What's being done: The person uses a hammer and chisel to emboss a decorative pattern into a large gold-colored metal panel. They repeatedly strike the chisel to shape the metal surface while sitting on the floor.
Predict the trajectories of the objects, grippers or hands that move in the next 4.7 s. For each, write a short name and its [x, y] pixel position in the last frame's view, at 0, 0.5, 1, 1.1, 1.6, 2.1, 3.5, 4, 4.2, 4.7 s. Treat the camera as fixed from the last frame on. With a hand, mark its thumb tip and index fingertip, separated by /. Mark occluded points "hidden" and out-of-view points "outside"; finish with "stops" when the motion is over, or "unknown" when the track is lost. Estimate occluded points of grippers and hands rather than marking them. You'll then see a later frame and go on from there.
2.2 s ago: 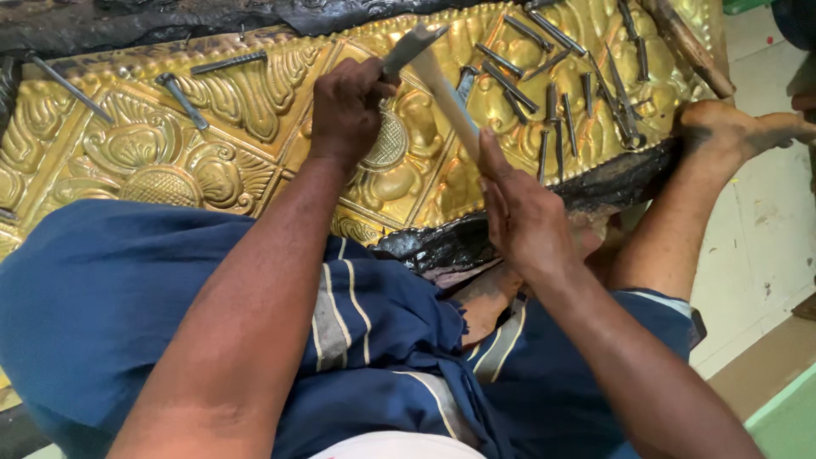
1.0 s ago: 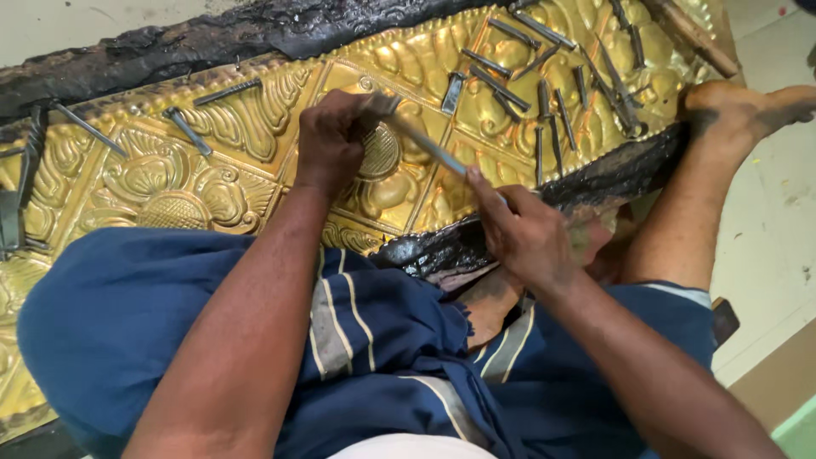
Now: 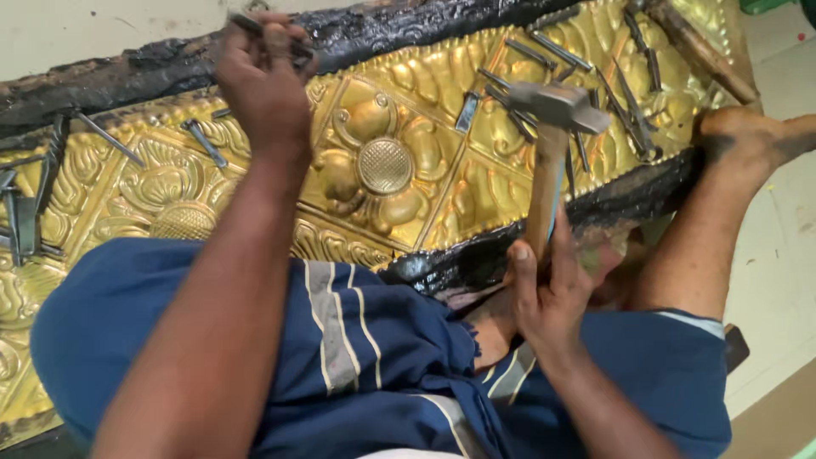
small hammer with blue-striped wooden handle: [548, 172] [498, 160] [608, 63] [460, 104] [522, 85] [487, 90] [601, 88] [508, 115] [517, 99] [534, 109]
slim steel chisel: [272, 38] [377, 61] [392, 76] [394, 76] [397, 69] [392, 67] [390, 66] [399, 70] [399, 64] [395, 76]
left hand: [278, 28]/[285, 28] [391, 72]/[380, 84] [388, 76]/[390, 91] [390, 81]/[392, 86] [395, 70]/[393, 83] [392, 74]/[388, 63] [398, 76]/[392, 73] [395, 82]/[393, 83] [394, 73]/[391, 75] [390, 82]/[395, 82]
right hand: [521, 246]/[558, 203] [490, 238]/[515, 190] [557, 193]/[608, 139] [487, 177]/[495, 125] [503, 177]/[527, 123] [501, 176]/[521, 120] [565, 192]/[605, 148] [505, 184]/[526, 138] [524, 191]/[546, 150] [519, 190]/[534, 157]

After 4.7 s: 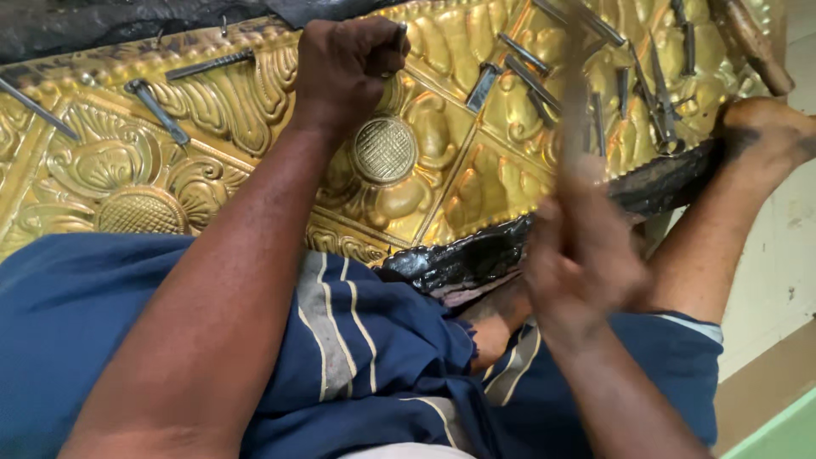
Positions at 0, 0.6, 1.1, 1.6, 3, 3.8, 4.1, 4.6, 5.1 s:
small hammer with blue-striped wooden handle: [574, 96] [546, 102] [502, 95] [507, 69] [463, 79] [519, 98] [493, 143] [488, 142] [466, 171]
slim steel chisel: [399, 36] [382, 30] [390, 40] [392, 42] [394, 54] [393, 70] [386, 73] [382, 86] hidden
left hand: [393, 42]/[399, 44] [392, 37]/[385, 38] [386, 44]/[390, 50] [387, 47]/[391, 51] [385, 53]/[391, 60] [379, 74]/[390, 76] [370, 74]/[388, 77] [370, 94]/[390, 84] [371, 107]/[396, 86]
right hand: [542, 188]/[569, 154] [529, 182]/[573, 127] [529, 172]/[542, 132] [517, 167]/[545, 94] [510, 191]/[499, 129] [528, 196]/[554, 163] [511, 203]/[523, 190] [513, 212]/[533, 193] [507, 220]/[517, 210]

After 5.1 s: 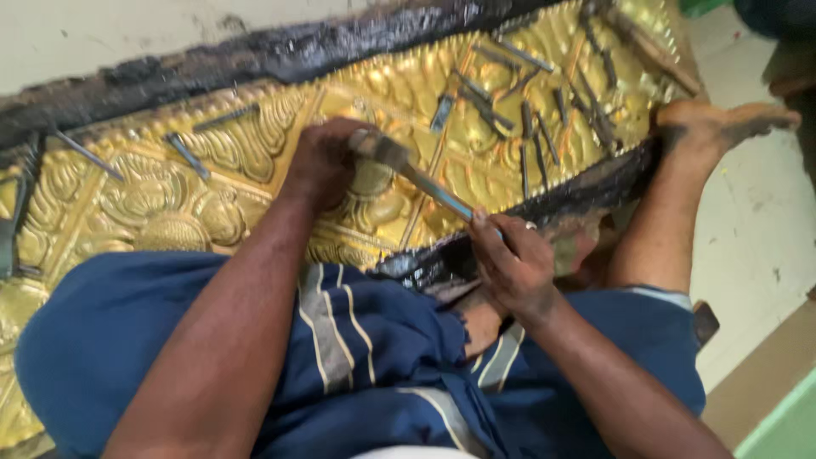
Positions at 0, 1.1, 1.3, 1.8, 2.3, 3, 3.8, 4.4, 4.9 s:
small hammer with blue-striped wooden handle: [431, 187] [470, 195] [469, 195] [472, 190] [470, 192] [465, 182] [465, 182] [476, 198] outside
slim steel chisel: hidden hidden [360, 95] [349, 104] [349, 104] [366, 90] [384, 98] [400, 107] [400, 107]
short dark steel punch: hidden outside outside hidden hidden [264, 100] [170, 77] [321, 71] [341, 75]
long dark ridged steel rod: [226, 117] [226, 117] [226, 117] [226, 117] [226, 117] [213, 106] [205, 98] [168, 114] [168, 114]
left hand: [355, 153]/[374, 133] [337, 112]/[333, 108] [340, 98]/[344, 99] [95, 143]/[61, 126] outside [258, 78]/[258, 76] [185, 78]/[185, 87] [344, 82]/[336, 68] [359, 87]/[351, 48]
right hand: [474, 225]/[473, 211] [474, 243]/[480, 213] [470, 242]/[476, 213] [473, 240]/[478, 209] [467, 242]/[475, 207] [365, 118]/[370, 84] [418, 130]/[417, 101] [489, 251]/[489, 225] [488, 110]/[507, 61]

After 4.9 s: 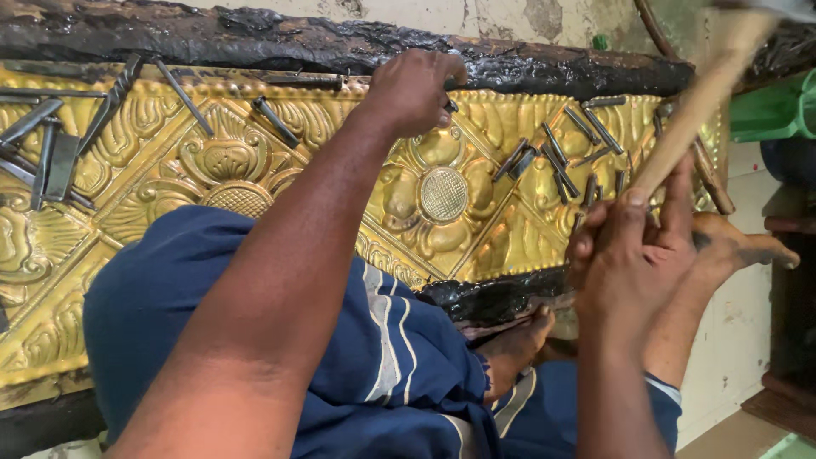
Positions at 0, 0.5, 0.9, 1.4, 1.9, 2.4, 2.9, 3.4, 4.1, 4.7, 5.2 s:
small hammer with blue-striped wooden handle: [689, 115] [510, 144] [526, 132] [697, 26] [506, 92] [507, 82] [508, 71] [520, 78] [540, 89] [491, 107] [477, 63]
short dark steel punch: [450, 106] [449, 100] [442, 97] [436, 97] [422, 85] [418, 90] [421, 95] [423, 100] [415, 94] [408, 97] [397, 107]
left hand: [452, 121]/[460, 83] [451, 114]/[455, 76] [449, 111]/[444, 67] [443, 106]/[429, 67] [439, 96]/[414, 60] [423, 100]/[401, 54] [429, 102]/[404, 59] [429, 105]/[403, 57] [431, 94]/[411, 62] [409, 99]/[400, 76] [403, 103]/[361, 59]
right hand: [598, 204]/[626, 166] [582, 193]/[588, 158] [571, 191]/[566, 152] [641, 113]/[647, 63] [624, 108]/[618, 105] [671, 43]/[650, 59] [603, 67]/[611, 54] [652, 54]/[653, 79] [574, 138]/[574, 90] [530, 171]/[532, 105] [534, 111]/[546, 100]

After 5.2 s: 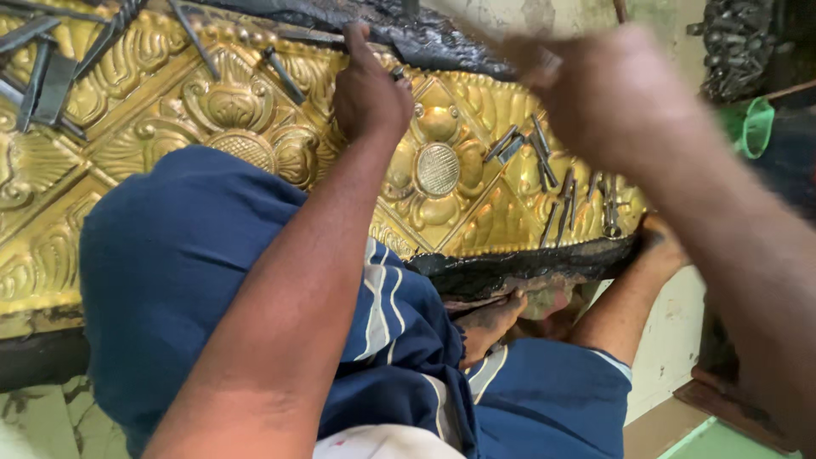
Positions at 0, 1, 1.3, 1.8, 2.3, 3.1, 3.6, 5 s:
small hammer with blue-striped wooden handle: [485, 34] [442, 82] [434, 89] [420, 57] [428, 97] [453, 122] [445, 116] [451, 136]
short dark steel punch: [396, 75] [387, 82] [385, 77] [380, 82] [374, 85] [390, 97] [393, 101] [369, 96]
left hand: [399, 76]/[362, 24] [391, 81]/[352, 49] [391, 83]/[353, 47] [382, 88]/[344, 58] [384, 86]/[350, 60] [394, 96]/[382, 54] [392, 97]/[370, 44] [376, 101]/[365, 69]
right hand: [534, 86]/[546, 77] [510, 129]/[485, 75] [515, 146]/[479, 87] [518, 158]/[491, 102] [508, 166]/[493, 123] [514, 211]/[495, 146] [507, 208]/[497, 155] [500, 218]/[498, 169]

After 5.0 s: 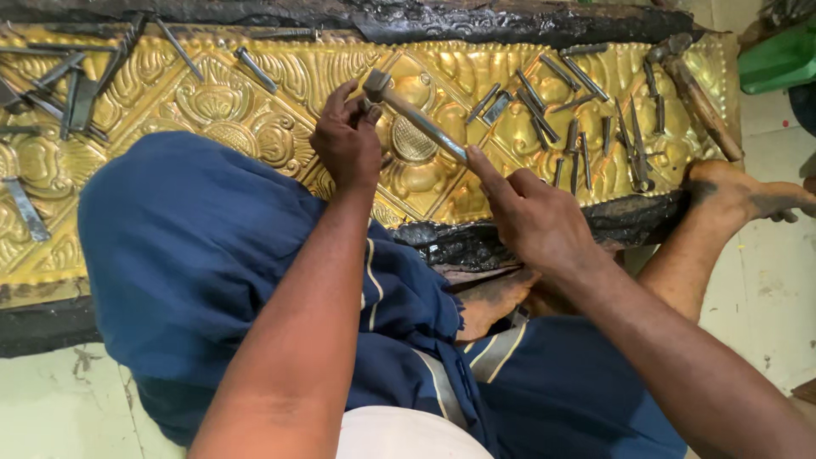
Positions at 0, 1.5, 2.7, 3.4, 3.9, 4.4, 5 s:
small hammer with blue-striped wooden handle: [425, 125] [416, 179] [458, 170] [517, 136] [502, 78] [471, 63] outside
short dark steel punch: [366, 106] [388, 116] [404, 125] [337, 56] [402, 48] [422, 57] [412, 61]
left hand: [373, 109]/[358, 82] [397, 123]/[381, 113] [411, 127]/[391, 119] [355, 54]/[341, 38] [407, 57]/[404, 39] [421, 66]/[406, 9] [414, 68]/[379, 13]
right hand: [492, 198]/[472, 148] [500, 225]/[468, 192] [536, 220]/[497, 187] [532, 199]/[546, 153] [533, 153]/[539, 95] [538, 77]/[530, 63] outside

